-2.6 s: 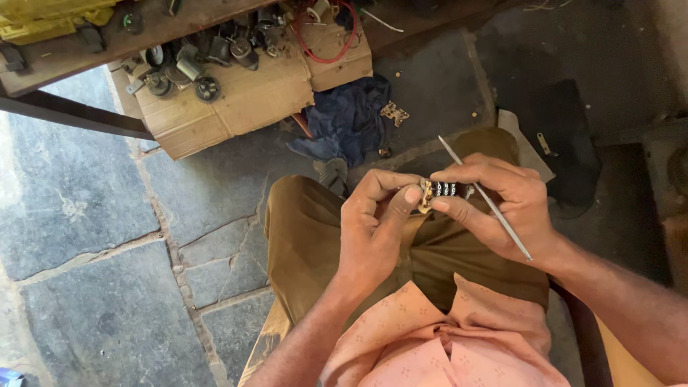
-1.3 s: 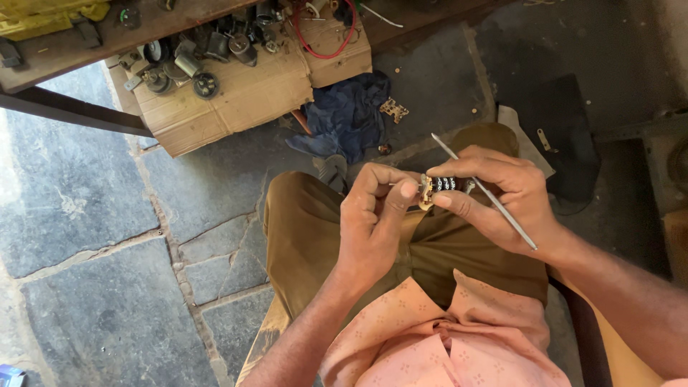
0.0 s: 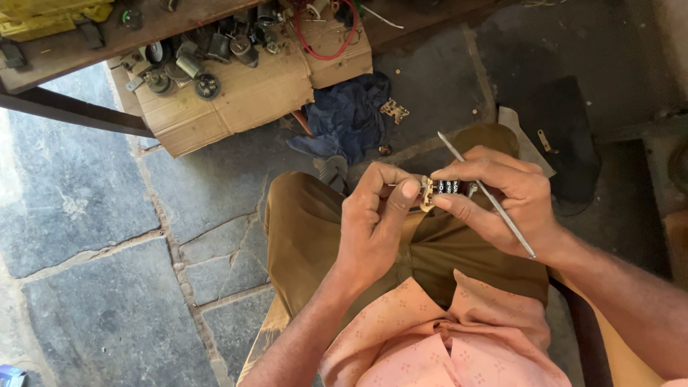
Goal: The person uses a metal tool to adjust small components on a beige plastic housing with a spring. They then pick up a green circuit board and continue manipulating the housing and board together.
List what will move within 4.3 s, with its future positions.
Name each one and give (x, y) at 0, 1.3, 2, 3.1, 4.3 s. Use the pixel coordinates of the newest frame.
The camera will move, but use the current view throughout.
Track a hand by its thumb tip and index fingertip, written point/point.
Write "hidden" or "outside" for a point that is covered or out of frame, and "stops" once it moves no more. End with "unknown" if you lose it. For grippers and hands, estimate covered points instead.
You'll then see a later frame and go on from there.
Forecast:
left hand: (410, 185)/(413, 188) (419, 191)/(417, 181) stops

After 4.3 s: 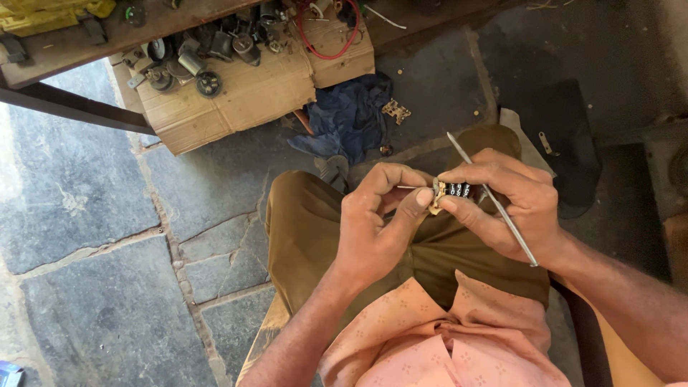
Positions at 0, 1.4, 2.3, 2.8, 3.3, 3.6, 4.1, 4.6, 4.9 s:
thin metal screwdriver shaft: (492, 198) (488, 202) (495, 188) (495, 188) (483, 196) (502, 175) (497, 177) (495, 189) (489, 199)
beige plastic counter housing: (444, 196) (440, 204) (444, 185) (444, 187) (439, 191) (449, 175) (446, 181) (445, 189) (443, 196)
thin metal axle pin: (410, 187) hidden (422, 175) (422, 177) (416, 182) (424, 163) (423, 171) (421, 181) (417, 189)
black number wheels: (458, 189) (457, 196) (462, 177) (459, 178) (455, 186) (465, 165) (459, 170) (458, 179) (459, 189)
left hand: (427, 192)/(423, 186) (423, 188)/(420, 204) (409, 179)/(407, 169) (408, 176)/(403, 172) (398, 168)/(399, 188) (400, 177)/(397, 158) (398, 178)/(400, 164) (398, 185)/(397, 182) (397, 186)/(397, 187)
right hand: (446, 199)/(446, 175) (443, 209)/(441, 185) (447, 190)/(448, 168) (446, 192)/(448, 170) (440, 197)/(443, 172) (457, 176)/(449, 163) (456, 180)/(445, 173) (449, 195)/(446, 171) (444, 203)/(444, 177)

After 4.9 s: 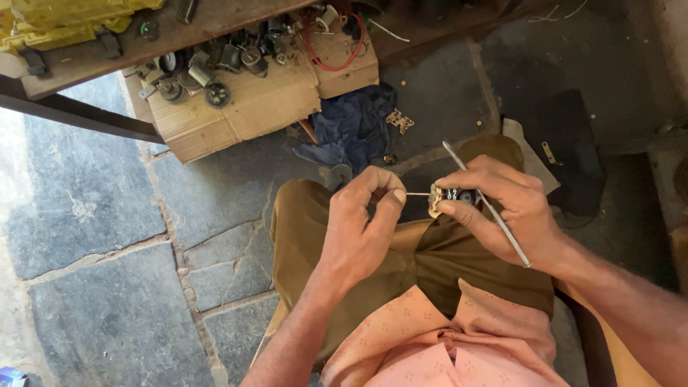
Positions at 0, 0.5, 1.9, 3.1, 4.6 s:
thin metal screwdriver shaft: (487, 204) (491, 204) (494, 186) (511, 163) (493, 184)
thin metal axle pin: (417, 195) hidden (413, 200) (402, 190) (408, 186)
black number wheels: (458, 195) (457, 193) (448, 190) (482, 175) (450, 184)
left hand: (397, 191)/(397, 192) (439, 215)/(440, 182) (439, 213)/(435, 186) (423, 199)/(421, 176) (434, 204)/(428, 172)
right hand: (443, 208)/(443, 182) (449, 205)/(446, 184) (455, 183)/(441, 176) (500, 144)/(465, 142) (447, 202)/(442, 185)

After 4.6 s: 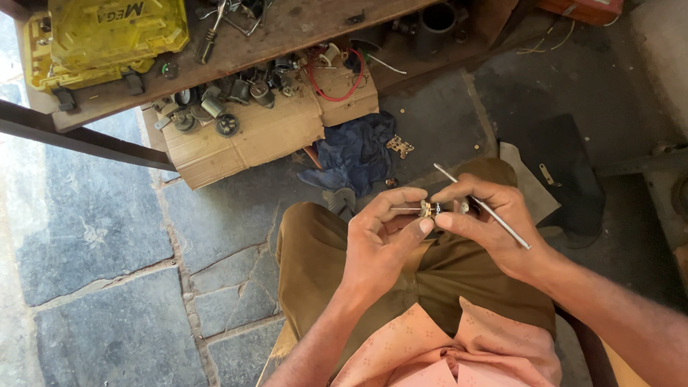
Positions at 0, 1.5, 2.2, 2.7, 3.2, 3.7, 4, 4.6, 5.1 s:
thin metal screwdriver shaft: (483, 205) (484, 206) (485, 209) (487, 210) (490, 210) (490, 212) (489, 212) (487, 212) (496, 182)
beige plastic counter housing: (436, 212) (441, 212) (443, 216) (442, 214) (443, 216) (442, 217) (443, 216) (447, 214) (417, 200)
thin metal axle pin: (404, 209) (411, 211) (412, 214) (411, 206) (411, 209) (421, 211) (419, 210) (414, 205) (384, 190)
black number wheels: (443, 206) hidden hidden hidden hidden hidden hidden hidden (476, 201)
left hand: (428, 225)/(422, 195) (428, 225)/(429, 193) (431, 233)/(427, 193) (422, 219)/(419, 203) (422, 218)/(428, 207) (407, 208)/(414, 207) (409, 207)/(417, 205) (406, 206)/(419, 198) (379, 195)/(388, 182)
right hand: (441, 223)/(436, 207) (438, 224)/(438, 203) (441, 223)/(439, 204) (440, 225)/(440, 203) (439, 225)/(441, 203) (439, 228)/(438, 206) (439, 227)/(441, 206) (438, 229)/(440, 207) (476, 184)/(455, 170)

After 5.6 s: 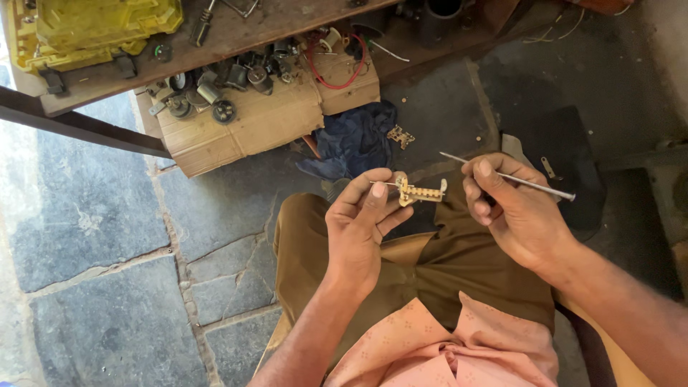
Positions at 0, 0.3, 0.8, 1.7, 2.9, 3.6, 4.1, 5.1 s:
thin metal screwdriver shaft: (507, 176) (498, 178) (496, 176) (488, 197) (485, 207) (483, 213) stops
beige plastic counter housing: (420, 191) (432, 198) (417, 190) (428, 196) (441, 207) (437, 206) (439, 207) (431, 203)
thin metal axle pin: (386, 184) (401, 189) (403, 190) (408, 193) (417, 199) stops
black number wheels: (487, 198) (478, 188) (463, 171) (451, 197) (446, 208) (444, 211) (446, 209) (438, 204)
left hand: (379, 186)/(389, 174) (395, 189)/(408, 181) (397, 195)/(401, 181) (400, 193)/(410, 183) (414, 201)/(425, 192) (411, 198)/(424, 192) (414, 200)/(428, 191) (407, 195)/(420, 189)
right hand: (483, 165)/(468, 173) (479, 170)/(459, 167) (473, 173)/(456, 160) (445, 211)/(448, 188) (436, 223)/(449, 199) (437, 224)/(448, 198) (437, 222)/(449, 196) (439, 218)/(444, 191)

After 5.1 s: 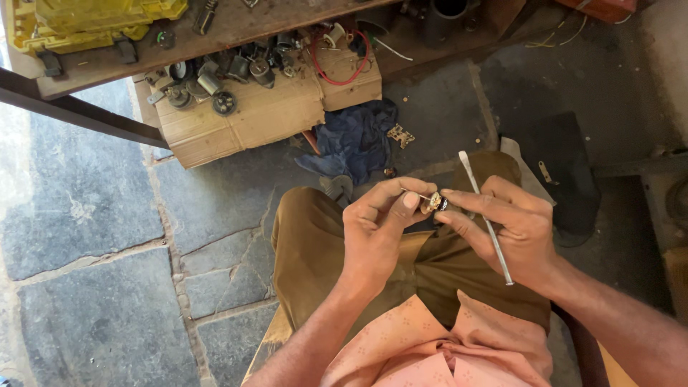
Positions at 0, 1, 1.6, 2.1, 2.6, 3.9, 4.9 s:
thin metal screwdriver shaft: (486, 217) (480, 215) (485, 203) (484, 202) (482, 204) (491, 200) (499, 172)
black number wheels: (443, 204) (438, 201) (428, 191) (437, 196) hidden hidden (422, 192)
left hand: (413, 194)/(426, 188) (417, 197)/(431, 188) (405, 187)/(416, 181) (414, 192)/(424, 186) (423, 197)/(432, 191) (423, 200)/(432, 195) (398, 183)/(408, 186)
right hand: (444, 218)/(449, 191) (440, 221)/(444, 190) (441, 215)/(444, 182) (451, 201)/(441, 190) (447, 207)/(437, 196) (448, 211)/(441, 199) (480, 168)/(463, 156)

